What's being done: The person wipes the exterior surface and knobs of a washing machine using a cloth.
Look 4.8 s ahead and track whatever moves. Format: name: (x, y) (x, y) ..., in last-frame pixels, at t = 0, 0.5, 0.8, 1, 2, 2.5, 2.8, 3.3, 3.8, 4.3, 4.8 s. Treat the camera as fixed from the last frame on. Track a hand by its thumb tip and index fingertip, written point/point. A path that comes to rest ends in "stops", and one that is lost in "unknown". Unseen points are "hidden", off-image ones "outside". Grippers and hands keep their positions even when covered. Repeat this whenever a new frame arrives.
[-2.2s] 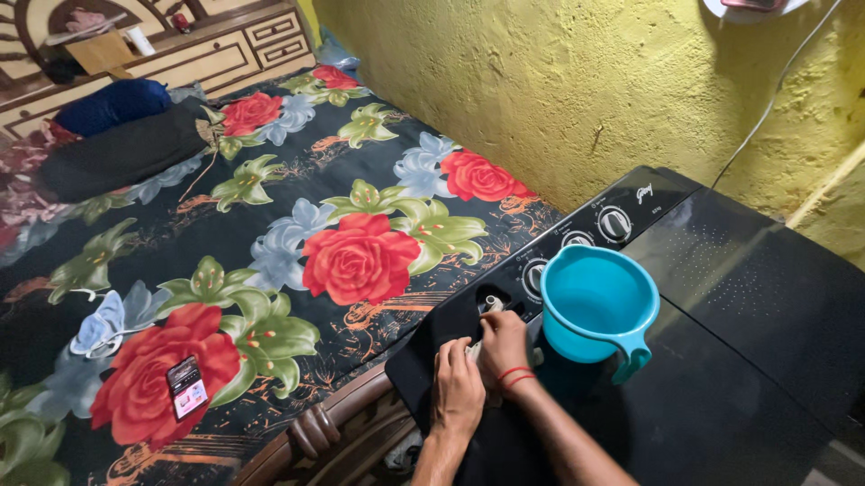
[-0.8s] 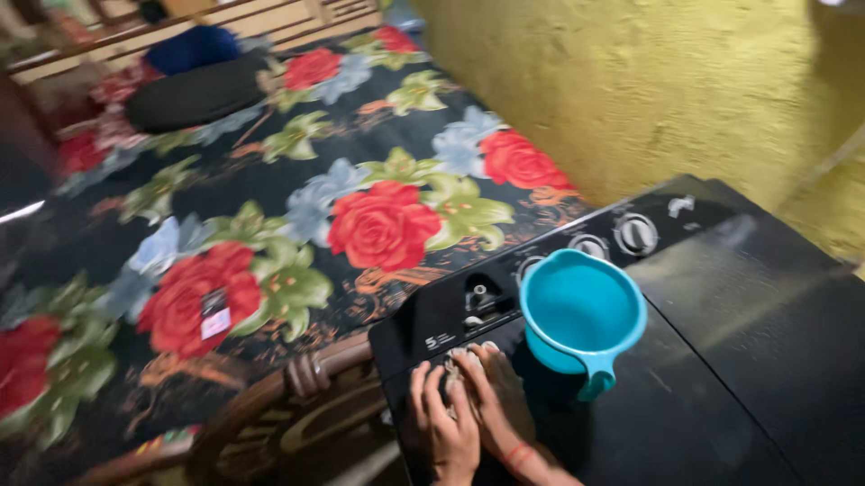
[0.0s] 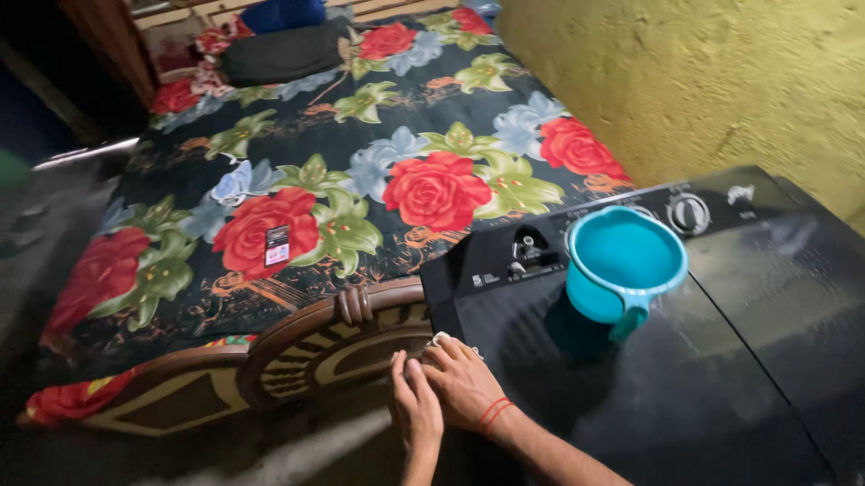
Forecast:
beige cleaning cloth: (441, 344) (470, 411) (539, 422) (596, 422) (773, 345) (795, 262) (797, 253) (784, 235) (765, 233) (730, 245) hidden
left hand: (412, 362)/(402, 350) (520, 412)/(505, 381) (620, 421)/(595, 381) (689, 424)/(660, 384) outside/(829, 290) (824, 262)/(787, 236) (821, 259)/(787, 233) (808, 246)/(773, 226) (782, 245)/(755, 223) (755, 254)/(726, 235) (751, 246)/(722, 228)
right hand: (429, 392)/(419, 365) (490, 447)/(479, 403) (578, 446)/(568, 400) (639, 443)/(629, 397) (833, 342)/(829, 305) (800, 276)/(791, 243) (802, 270)/(794, 240) (801, 251)/(789, 229) (795, 239)/(781, 220) (750, 256)/(738, 241) (733, 246)/(734, 235)

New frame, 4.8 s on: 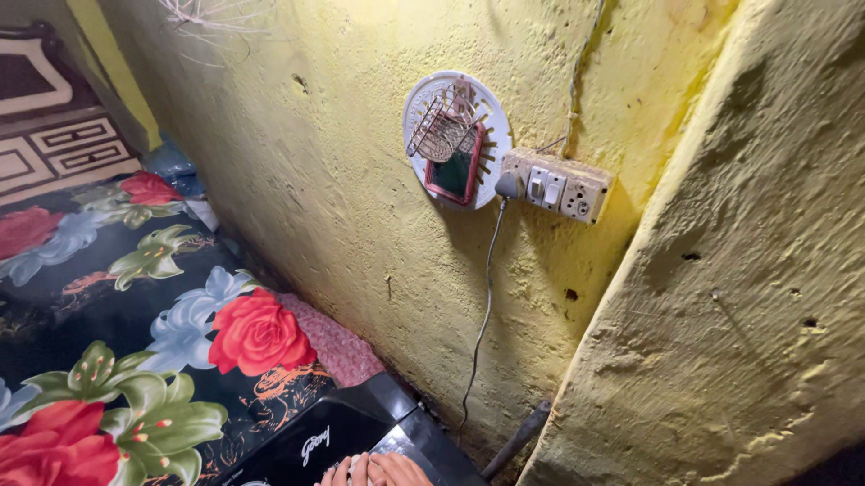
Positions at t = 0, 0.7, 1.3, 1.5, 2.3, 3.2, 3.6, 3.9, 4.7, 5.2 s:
right hand: (371, 465)/(369, 450) (390, 463)/(386, 442) outside outside outside/(354, 485) outside outside outside outside outside

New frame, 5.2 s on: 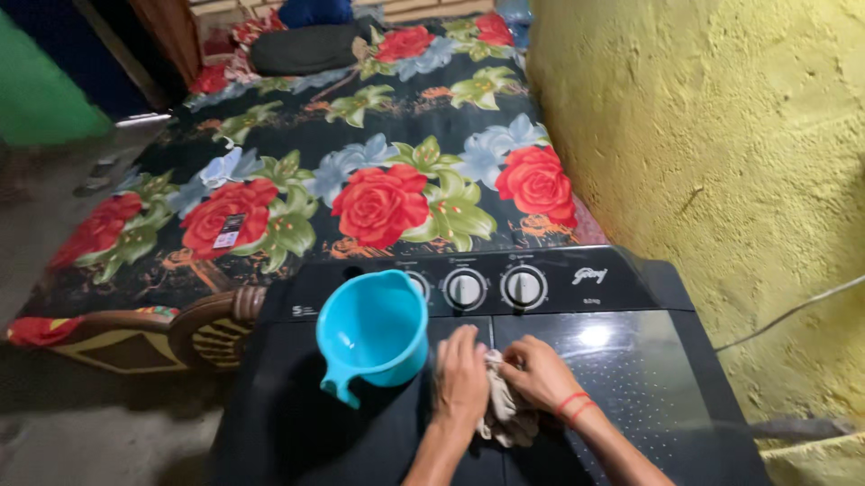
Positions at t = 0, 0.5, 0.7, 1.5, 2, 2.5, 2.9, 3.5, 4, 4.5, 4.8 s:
beige cleaning cloth: (506, 402) (487, 372) (487, 385) (488, 396) (487, 394) (488, 388) (494, 374) (490, 383) (505, 375) (508, 364) (508, 367)
left hand: (479, 348)/(472, 328) (470, 326)/(459, 297) (468, 328)/(458, 294) (464, 322)/(458, 294) (464, 325)/(457, 292) (465, 318)/(458, 290) (471, 320)/(464, 295) (470, 320)/(459, 292) (477, 321)/(472, 297) stops
right hand: (500, 362)/(508, 359) (476, 284)/(481, 280) (468, 285)/(470, 277) (465, 300)/(466, 290) (463, 287)/(466, 275) (473, 316)/(474, 308) (499, 288)/(501, 280) (498, 311)/(501, 310) (534, 298)/(541, 296) (529, 271)/(531, 263) (534, 280)/(543, 288)

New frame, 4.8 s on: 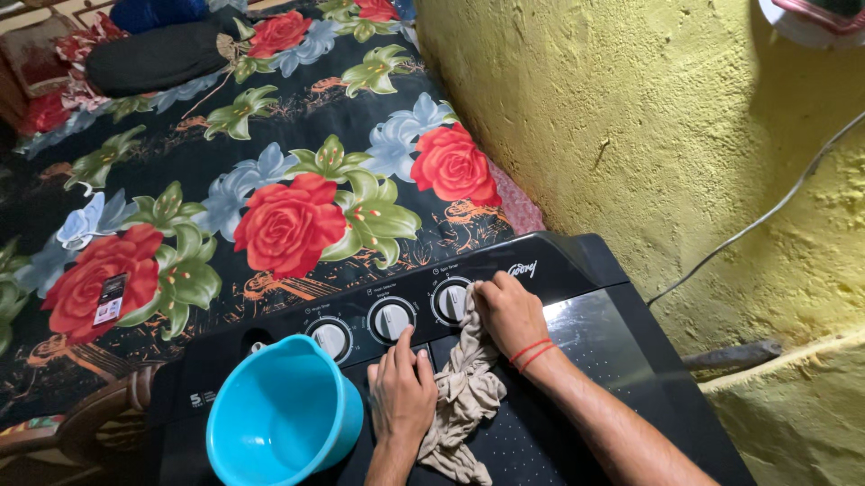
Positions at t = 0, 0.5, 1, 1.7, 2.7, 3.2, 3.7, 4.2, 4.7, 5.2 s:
beige cleaning cloth: (465, 396) (464, 405) (457, 417) (461, 373) (457, 384) (456, 401) (459, 400) (460, 401) (460, 398) (463, 390)
left hand: (423, 355)/(409, 328) (422, 355)/(398, 325) (421, 352)/(389, 318) stops
right hand: (473, 292)/(484, 298) (470, 328)/(475, 327) (446, 348)/(447, 342) (456, 252)/(468, 254) (472, 300)/(465, 279) (476, 342)/(464, 329) (445, 309)/(439, 289) (447, 335)/(443, 320) (482, 342)/(474, 329) (481, 296)/(476, 286)

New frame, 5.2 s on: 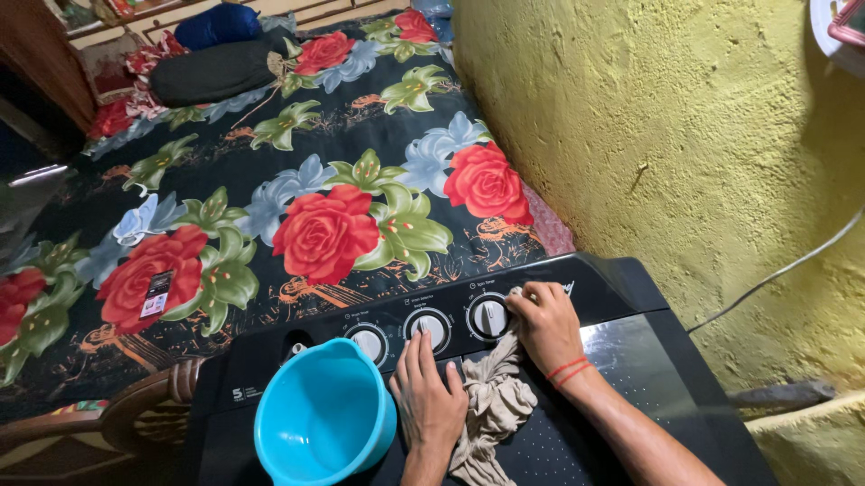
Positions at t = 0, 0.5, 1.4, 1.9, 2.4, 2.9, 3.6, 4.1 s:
beige cleaning cloth: (492, 405) (492, 409) (478, 436) (478, 447) (486, 443) (490, 468) outside outside
left hand: (452, 365)/(423, 332) (450, 366)/(421, 331) (439, 378)/(438, 363) (438, 392)/(439, 381) (449, 396)/(449, 387) (458, 408)/(456, 413) (443, 446)/(440, 455) (298, 464)/(297, 466)
right hand: (514, 311)/(509, 301) (506, 320)/(492, 297) (472, 368)/(469, 346) (452, 347)/(452, 330) (444, 323)/(449, 320) (452, 368)/(448, 346) (475, 403)/(474, 372) (465, 395)/(468, 369)

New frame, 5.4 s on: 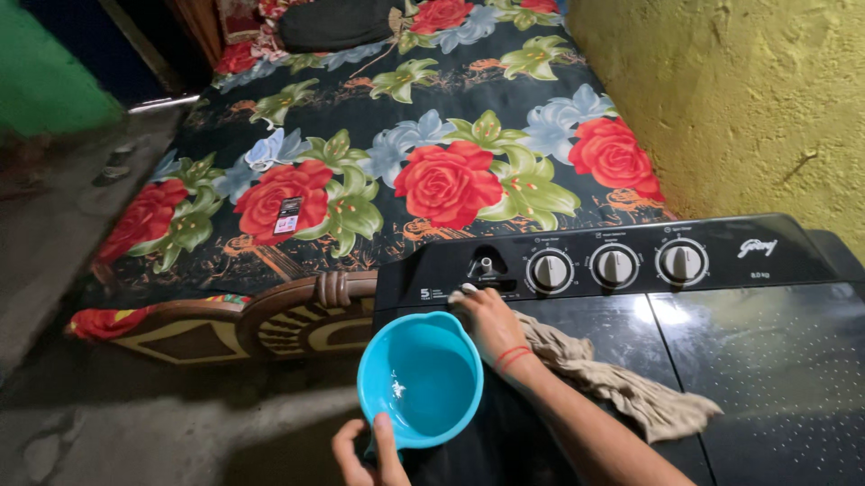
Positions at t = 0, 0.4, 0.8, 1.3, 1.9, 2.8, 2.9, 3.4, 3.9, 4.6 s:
beige cleaning cloth: (601, 378) (607, 379) (642, 382) (696, 372) (746, 346) (786, 311) (786, 313) (777, 341) (765, 404) (747, 437)
blue plastic mug: (420, 379) (410, 380) (400, 345) stops
left hand: (383, 422)/(360, 424) (472, 455)/(456, 448) (595, 415)/(586, 388) (679, 395)/(655, 351) (763, 389)/(720, 323) (773, 313)/(779, 267) (779, 313)/(780, 269) (773, 351)/(765, 300) (756, 426)/(753, 363) (705, 442)/(693, 411)
right hand: (464, 316)/(456, 304) (471, 317)/(471, 302) (568, 305)/(571, 295) (710, 297)/(710, 288) (795, 283)/(797, 277) (806, 261)/(812, 249) (801, 266)/(821, 243) (798, 308)/(811, 282) (802, 385)/(812, 356) (810, 449)/(820, 423)

